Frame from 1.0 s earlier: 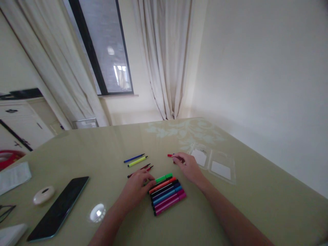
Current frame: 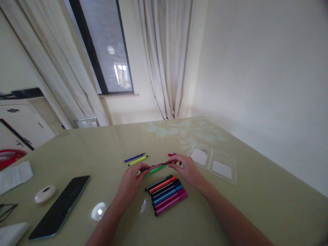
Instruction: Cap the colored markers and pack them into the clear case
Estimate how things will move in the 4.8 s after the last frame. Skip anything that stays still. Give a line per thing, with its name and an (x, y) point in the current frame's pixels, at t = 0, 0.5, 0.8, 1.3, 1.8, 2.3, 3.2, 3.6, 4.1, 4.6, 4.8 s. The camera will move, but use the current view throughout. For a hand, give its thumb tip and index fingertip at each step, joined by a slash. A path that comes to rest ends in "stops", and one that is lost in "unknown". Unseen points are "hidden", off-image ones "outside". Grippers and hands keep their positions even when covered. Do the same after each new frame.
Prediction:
brown marker: (155, 167) (160, 170) (159, 178) stops
brown cap: (169, 163) (167, 167) (169, 172) stops
red marker: (146, 171) (146, 171) (146, 171) (144, 165) (155, 166) (157, 168) (153, 176) stops
red cap: (171, 154) (171, 154) (171, 154) (171, 160) (168, 161) (167, 165) (163, 170) stops
yellow marker: (138, 161) (138, 161) (138, 161) (138, 161) (138, 161) (138, 161) (139, 160) (151, 162) (158, 166) (159, 168) (155, 173)
yellow cap: (176, 156) (176, 156) (176, 156) hidden hidden hidden (175, 159) (170, 158) (167, 164) (167, 165) (165, 169)
left hand: (149, 169)/(151, 168) (153, 172)/(155, 173) (151, 173)/(152, 175) (140, 167)/(141, 167) (147, 168)/(148, 168) (149, 169)/(150, 169) (135, 165)/(137, 160) (144, 164)/(145, 162) (150, 168)/(152, 167) (150, 168)/(153, 168) (137, 162)/(139, 158)
right hand: (168, 164)/(167, 163) (168, 164)/(167, 166) (178, 156)/(174, 152) (171, 160)/(171, 161) (167, 162)/(168, 163) (167, 164)/(166, 166) (178, 159)/(177, 159) (171, 158)/(171, 159) (167, 162)/(167, 164) (167, 163)/(166, 166) (167, 165)/(166, 167)

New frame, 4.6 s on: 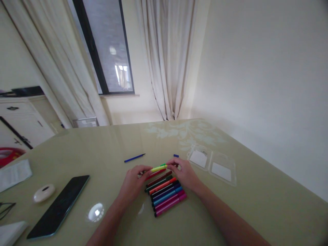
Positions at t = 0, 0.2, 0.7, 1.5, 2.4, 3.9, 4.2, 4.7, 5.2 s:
bright green marker: (154, 170) (154, 170) (154, 170) (154, 170) (154, 170) (147, 158) (148, 155) (141, 160) (141, 160)
yellow marker: (159, 168) (155, 173) (158, 171) (158, 171) (158, 171) (149, 158) (150, 156) (141, 162) (141, 162)
dark blue marker: (134, 158) (139, 156) (137, 160) (157, 164) (154, 164) (144, 157) stops
dark blue cap: (176, 156) (176, 156) (176, 159) (167, 162) (161, 162) hidden hidden hidden hidden
clear plastic case: (210, 163) (210, 163) (210, 163) (210, 163) (210, 163) (189, 162) (187, 169) (186, 174) (186, 175)
pink marker: (171, 206) (171, 206) (171, 206) (171, 206) (171, 206) (157, 176) (155, 175) (157, 176) (160, 171)
magenta marker: (170, 201) (170, 201) (170, 201) (170, 201) (170, 201) (156, 174) (154, 173) hidden hidden
light blue marker: (168, 197) (168, 197) (168, 197) (168, 197) (168, 197) (155, 172) (154, 171) (147, 176) (147, 176)
dark purple marker: (166, 193) (166, 193) (166, 193) (166, 193) (166, 193) (154, 169) (153, 169) hidden hidden
black marker: (165, 189) (165, 189) (165, 189) (165, 189) (165, 189) (154, 167) hidden hidden hidden
orange marker: (163, 186) (163, 186) (163, 186) (163, 186) (163, 186) (153, 164) (151, 165) (147, 167) (143, 170)
left hand: (150, 169)/(152, 168) (136, 163)/(139, 158) (131, 163)/(131, 164) (147, 165)/(149, 164) (145, 165)/(147, 165) (158, 175)/(152, 159) (156, 172)/(153, 162) (157, 174)/(153, 176) (159, 170)/(159, 176)
right hand: (167, 164)/(166, 166) (167, 166)/(165, 168) (176, 160)/(173, 158) (169, 161)/(167, 161) (175, 155)/(173, 155) (168, 169)/(165, 168) (167, 167)/(163, 164) (169, 168)/(168, 174) (162, 167)/(161, 168)

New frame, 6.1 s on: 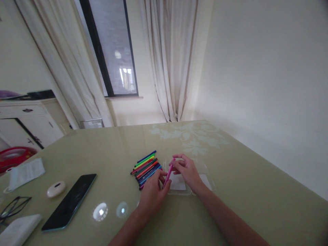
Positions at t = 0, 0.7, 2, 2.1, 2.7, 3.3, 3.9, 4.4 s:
clear plastic case: (189, 177) (195, 180) (195, 178) (194, 178) (194, 179) (194, 179) (192, 173) (188, 170)
pink marker: (169, 174) (173, 179) (172, 179) (173, 179) (172, 178) (172, 178) (171, 169) (168, 165)
magenta marker: hidden (151, 180) (158, 176) (159, 176) (175, 168) (176, 176) (173, 170) (170, 166)
left hand: (170, 180)/(168, 176) (176, 199)/(175, 178) (157, 176)/(154, 179) (157, 176)/(154, 179) (167, 179)/(168, 181) (176, 195)/(176, 182) (173, 185)/(174, 173) (174, 181)/(172, 170)
right hand: (172, 160)/(173, 158) (171, 165)/(172, 163) (172, 166)/(170, 166) (172, 166)/(170, 166) (176, 156)/(175, 160) (175, 163)/(174, 161) (171, 162)/(171, 158) (168, 163)/(168, 155)

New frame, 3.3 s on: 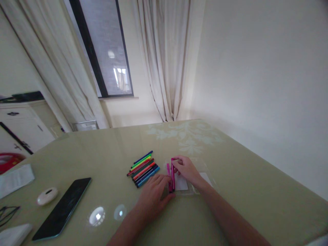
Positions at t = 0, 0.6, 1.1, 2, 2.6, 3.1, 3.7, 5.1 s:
clear plastic case: (190, 177) (188, 171) (185, 169) stops
pink marker: (169, 177) (168, 168) (165, 165) (165, 163) (165, 165) (165, 165) (166, 169) (166, 169)
magenta marker: (173, 175) (170, 170) (168, 167) (168, 166) (168, 168) stops
light blue marker: (149, 177) (149, 177) (149, 177) (149, 177) (149, 177) (149, 177) (155, 167) (167, 163)
left hand: (173, 194)/(173, 181) (171, 184)/(171, 172) (171, 180)/(169, 170) (170, 182)/(172, 172) (169, 181)/(170, 173) (169, 181)/(171, 174) (153, 171)/(151, 174) (163, 173)/(166, 169)
right hand: (172, 162)/(171, 161) (168, 162)/(167, 158) (165, 163)/(165, 154) (169, 164)/(166, 162) (170, 162)/(167, 161) (169, 164)/(167, 166) (169, 160)/(168, 163) (167, 157)/(167, 158)

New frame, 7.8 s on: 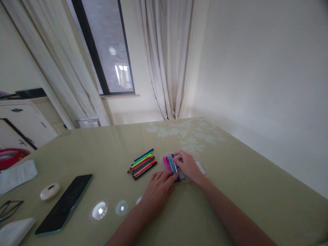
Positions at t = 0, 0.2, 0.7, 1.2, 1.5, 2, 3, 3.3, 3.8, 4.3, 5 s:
black marker: (146, 171) (146, 171) (146, 171) (152, 166) (153, 162) (167, 163) (180, 162) (177, 166) (175, 167) stops
orange marker: (145, 168) (145, 168) (145, 168) (145, 168) (145, 168) (145, 168) (145, 168) (145, 168) (145, 168) (145, 168) (164, 164)
left hand: (171, 185)/(178, 175) (170, 185)/(179, 176) (171, 185)/(178, 176) (147, 168)/(147, 166) (149, 167)/(149, 168) (163, 170)/(167, 171) (172, 185)/(173, 174) (169, 184)/(172, 175) (165, 185)/(178, 177) (160, 173)/(163, 170) (159, 169)/(160, 169)
right hand: (173, 159)/(172, 157) (173, 160)/(173, 161) (173, 159)/(174, 165) (172, 161)/(172, 164) (171, 159)/(171, 162) (170, 155)/(169, 158) (179, 153)/(176, 151) (176, 158)/(175, 152) (176, 161)/(172, 161) (177, 161)/(173, 161) (167, 160)/(167, 163)

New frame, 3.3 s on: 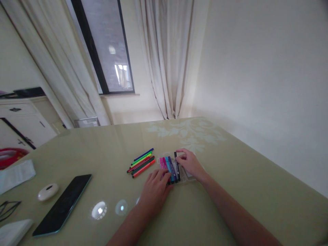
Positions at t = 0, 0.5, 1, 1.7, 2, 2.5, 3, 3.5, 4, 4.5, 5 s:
pink marker: (162, 164) (162, 168) (162, 168) (162, 168) (162, 168) (162, 168) (159, 166) (160, 165) (161, 173) (158, 178) (157, 164)
magenta marker: (165, 164) (165, 168) (165, 168) (165, 168) (165, 168) (165, 168) (162, 165) (163, 164) (164, 172) (162, 178) (159, 163)
light blue marker: (169, 167) (168, 166) (168, 166) (168, 166) (168, 166) (168, 166) (165, 164) (166, 164) (167, 172) (165, 175) (163, 163)
dark purple marker: (172, 169) (171, 167) (171, 167) (171, 167) (171, 167) (171, 167) (170, 165) (170, 166) (170, 171) (168, 174) (168, 175)
black marker: (177, 166) (176, 168) (175, 168) (175, 168) (175, 168) (175, 168) (173, 167) (174, 170) (174, 171) (171, 174) (172, 174)
orange marker: (144, 169) (144, 169) (144, 169) (165, 165) (178, 161) (179, 167) (177, 169) (178, 170) (177, 171) (175, 174) (175, 174)
dark green marker: (143, 167) (143, 167) (143, 167) (143, 167) (143, 167) (143, 167) (143, 167) (143, 167) (146, 165) (160, 163) (164, 169)
left hand: (170, 184)/(172, 175) (166, 185)/(178, 177) (160, 173)/(163, 170) (160, 169)/(160, 169) (172, 184)/(174, 170) (169, 185)/(180, 176) (168, 187)/(181, 178) (169, 181)/(174, 172) (142, 168)/(140, 168) (157, 165)/(159, 171) (165, 171)/(164, 171)
right hand: (177, 158)/(175, 152) (177, 161)/(173, 161) (178, 161)/(173, 161) (167, 160)/(167, 163) (178, 147)/(176, 151) (175, 157)/(174, 155) (177, 159)/(173, 159) (177, 162)/(173, 162) (176, 162)/(172, 163) (168, 160)/(167, 161) (169, 159)/(168, 160)

